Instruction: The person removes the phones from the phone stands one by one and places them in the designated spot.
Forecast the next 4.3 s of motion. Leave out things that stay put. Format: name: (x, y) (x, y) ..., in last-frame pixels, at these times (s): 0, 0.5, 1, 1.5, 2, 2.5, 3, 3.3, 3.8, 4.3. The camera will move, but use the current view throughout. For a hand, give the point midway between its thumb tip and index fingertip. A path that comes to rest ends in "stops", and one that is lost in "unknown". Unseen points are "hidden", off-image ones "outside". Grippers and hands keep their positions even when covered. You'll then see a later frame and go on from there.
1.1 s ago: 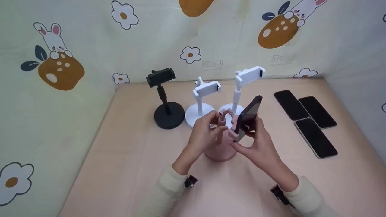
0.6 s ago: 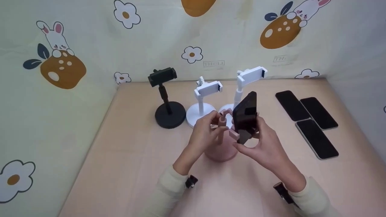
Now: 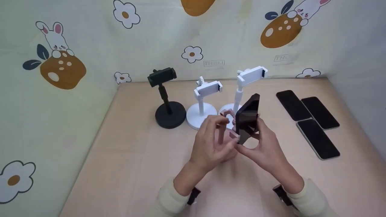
black smartphone: (247, 118) (248, 117) (248, 118) (248, 119) (251, 120) (248, 126) (266, 127) (296, 120) (331, 117) (340, 124)
left hand: (229, 129) (237, 137) (236, 139) (235, 140) (238, 138) (235, 135) (233, 136) (228, 136) (223, 135) (219, 135)
right hand: (237, 132) (239, 132) (237, 132) (238, 134) (239, 135) (238, 141) (255, 141) (285, 135) (323, 133) (339, 138)

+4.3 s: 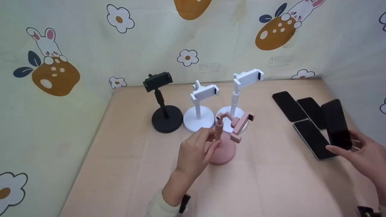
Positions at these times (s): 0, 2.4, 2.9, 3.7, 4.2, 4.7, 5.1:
black smartphone: (337, 125) hidden hidden (343, 147) (339, 146) stops
pink phone stand: (219, 134) (219, 135) (219, 135) (219, 135) (219, 135) (239, 133) (267, 119)
left hand: (217, 139) (211, 137) (211, 136) (218, 131) (219, 131) (240, 126) (266, 114)

